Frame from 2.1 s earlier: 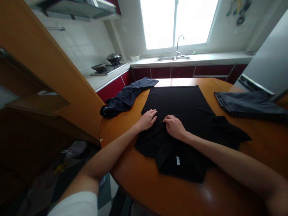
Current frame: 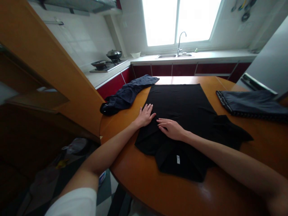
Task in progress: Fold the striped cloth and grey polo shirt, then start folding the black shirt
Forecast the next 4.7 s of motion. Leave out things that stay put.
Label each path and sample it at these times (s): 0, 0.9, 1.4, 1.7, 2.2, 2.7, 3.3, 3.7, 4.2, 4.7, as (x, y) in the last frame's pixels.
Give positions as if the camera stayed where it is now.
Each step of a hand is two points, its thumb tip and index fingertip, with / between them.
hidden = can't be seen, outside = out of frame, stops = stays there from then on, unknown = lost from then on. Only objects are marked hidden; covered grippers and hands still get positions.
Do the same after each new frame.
black polo shirt: (182, 122) (183, 123) (182, 122) (182, 122) (175, 120) stops
left hand: (155, 113)/(154, 105) (154, 113)/(153, 106) (153, 112)/(151, 106) (156, 114)/(156, 107) (156, 114)/(157, 109) (160, 116)/(161, 109) (161, 118)/(163, 112) (161, 118)/(163, 112) (155, 107)/(157, 104) (155, 105)/(156, 104)
right hand: (160, 127)/(155, 128) (160, 127)/(156, 127) (160, 127)/(156, 127) (160, 127)/(156, 127) (166, 118)/(162, 117) (227, 114)/(228, 114) (226, 122)/(226, 116) (215, 110)/(213, 102) (212, 109)/(210, 110) (210, 112)/(210, 114)

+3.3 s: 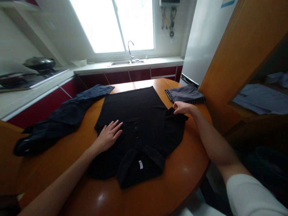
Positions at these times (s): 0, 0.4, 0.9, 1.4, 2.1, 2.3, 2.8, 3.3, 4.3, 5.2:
left hand: (121, 131)/(122, 123) (121, 131)/(122, 123) (108, 122)/(111, 117) (105, 120)/(108, 118) (149, 125)/(153, 125) (152, 127)/(154, 125) (174, 149)/(182, 134) (164, 134)/(170, 136) (101, 123)/(105, 121) (123, 127)/(126, 125)
right hand: (174, 115)/(173, 110) (162, 109)/(161, 102) (163, 108)/(163, 108) (164, 109)/(164, 111) (165, 109)/(166, 110) (164, 109)/(165, 110) (164, 109)/(165, 110) (164, 109)/(165, 109) (164, 107)/(162, 106) (171, 121)/(172, 121)

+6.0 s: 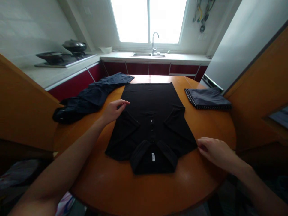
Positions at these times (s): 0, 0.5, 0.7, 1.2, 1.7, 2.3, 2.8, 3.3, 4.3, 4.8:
left hand: (126, 104)/(130, 104) (133, 112)/(135, 111) (132, 111)/(134, 109) (128, 107)/(130, 106) (131, 111)/(131, 106) (112, 102)/(114, 96) (110, 107)/(116, 100) (114, 106)/(119, 102) (119, 108)/(123, 105) (120, 108)/(123, 105)
right hand: (201, 147)/(203, 151) (171, 115)/(177, 108) (175, 112)/(181, 108) (178, 107)/(182, 105) (176, 102)/(178, 100) (185, 101)/(184, 95) (192, 100)/(190, 94) (182, 104)/(178, 100) (165, 125)/(169, 126) (164, 119)/(167, 120)

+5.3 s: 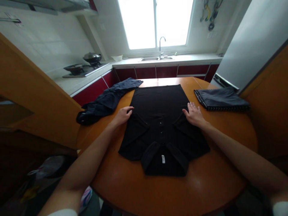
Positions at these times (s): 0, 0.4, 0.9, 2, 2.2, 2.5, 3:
left hand: (132, 111)/(134, 108) (136, 111)/(138, 109) (136, 113)/(135, 114) (146, 118)/(145, 111) stops
right hand: (183, 110)/(188, 105) (184, 109)/(188, 103) (179, 114)/(183, 107) (173, 120)/(173, 113) (173, 120)/(173, 113) unknown

